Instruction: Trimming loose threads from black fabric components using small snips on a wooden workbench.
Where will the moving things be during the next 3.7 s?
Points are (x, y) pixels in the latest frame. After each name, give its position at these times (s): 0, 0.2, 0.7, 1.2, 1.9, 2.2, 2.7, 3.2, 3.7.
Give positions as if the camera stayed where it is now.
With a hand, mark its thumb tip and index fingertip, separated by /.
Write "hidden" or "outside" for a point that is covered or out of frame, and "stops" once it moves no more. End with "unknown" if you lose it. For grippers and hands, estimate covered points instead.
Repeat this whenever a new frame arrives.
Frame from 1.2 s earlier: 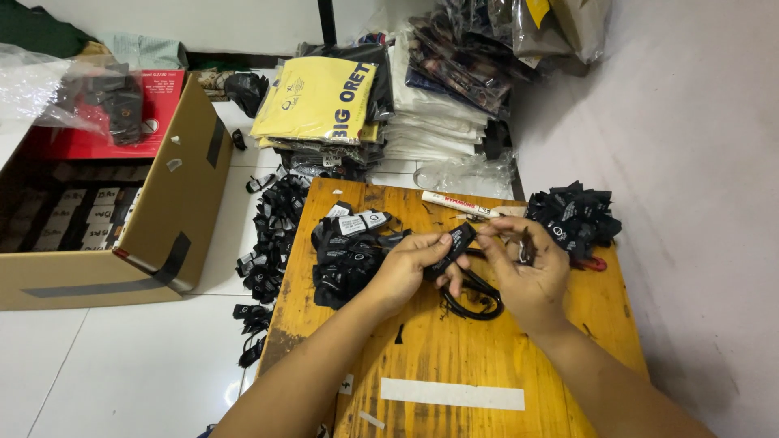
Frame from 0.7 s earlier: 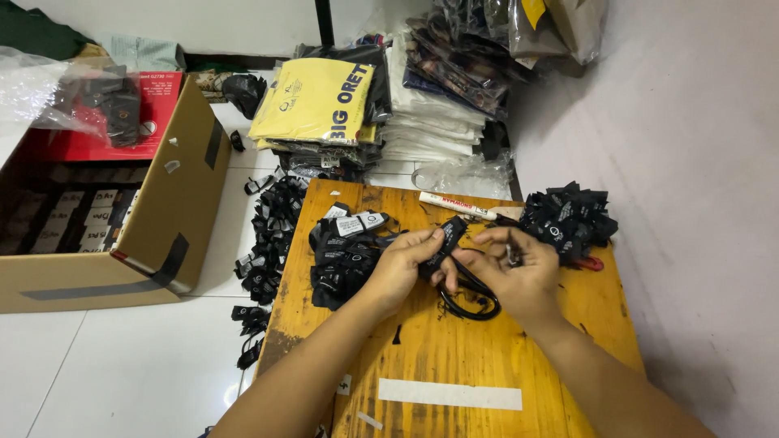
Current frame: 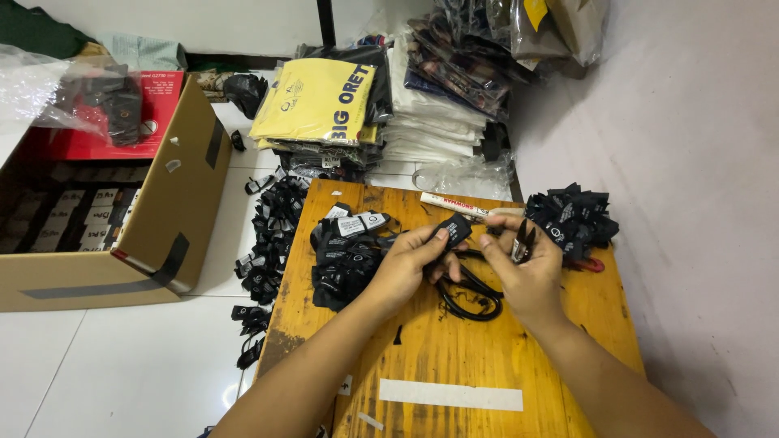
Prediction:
small metal thread snips: (522, 242) (516, 247) (521, 241) (533, 232) (508, 233) (493, 245) (512, 245) stops
left hand: (447, 229)/(466, 238) (452, 235)/(467, 230) (458, 243)/(474, 240) (454, 239)/(468, 231) (455, 243)/(451, 235) (456, 244)/(445, 238) (466, 257)/(455, 253) (444, 233)/(460, 229) (466, 252)/(470, 243)
right hand: (483, 235)/(487, 217) (476, 238)/(476, 228) (479, 231)/(478, 225) (521, 214)/(501, 235) (470, 240)/(476, 239) (460, 260)/(459, 238) (471, 245)/(475, 237) (465, 244)/(477, 239) (477, 242)/(483, 237)

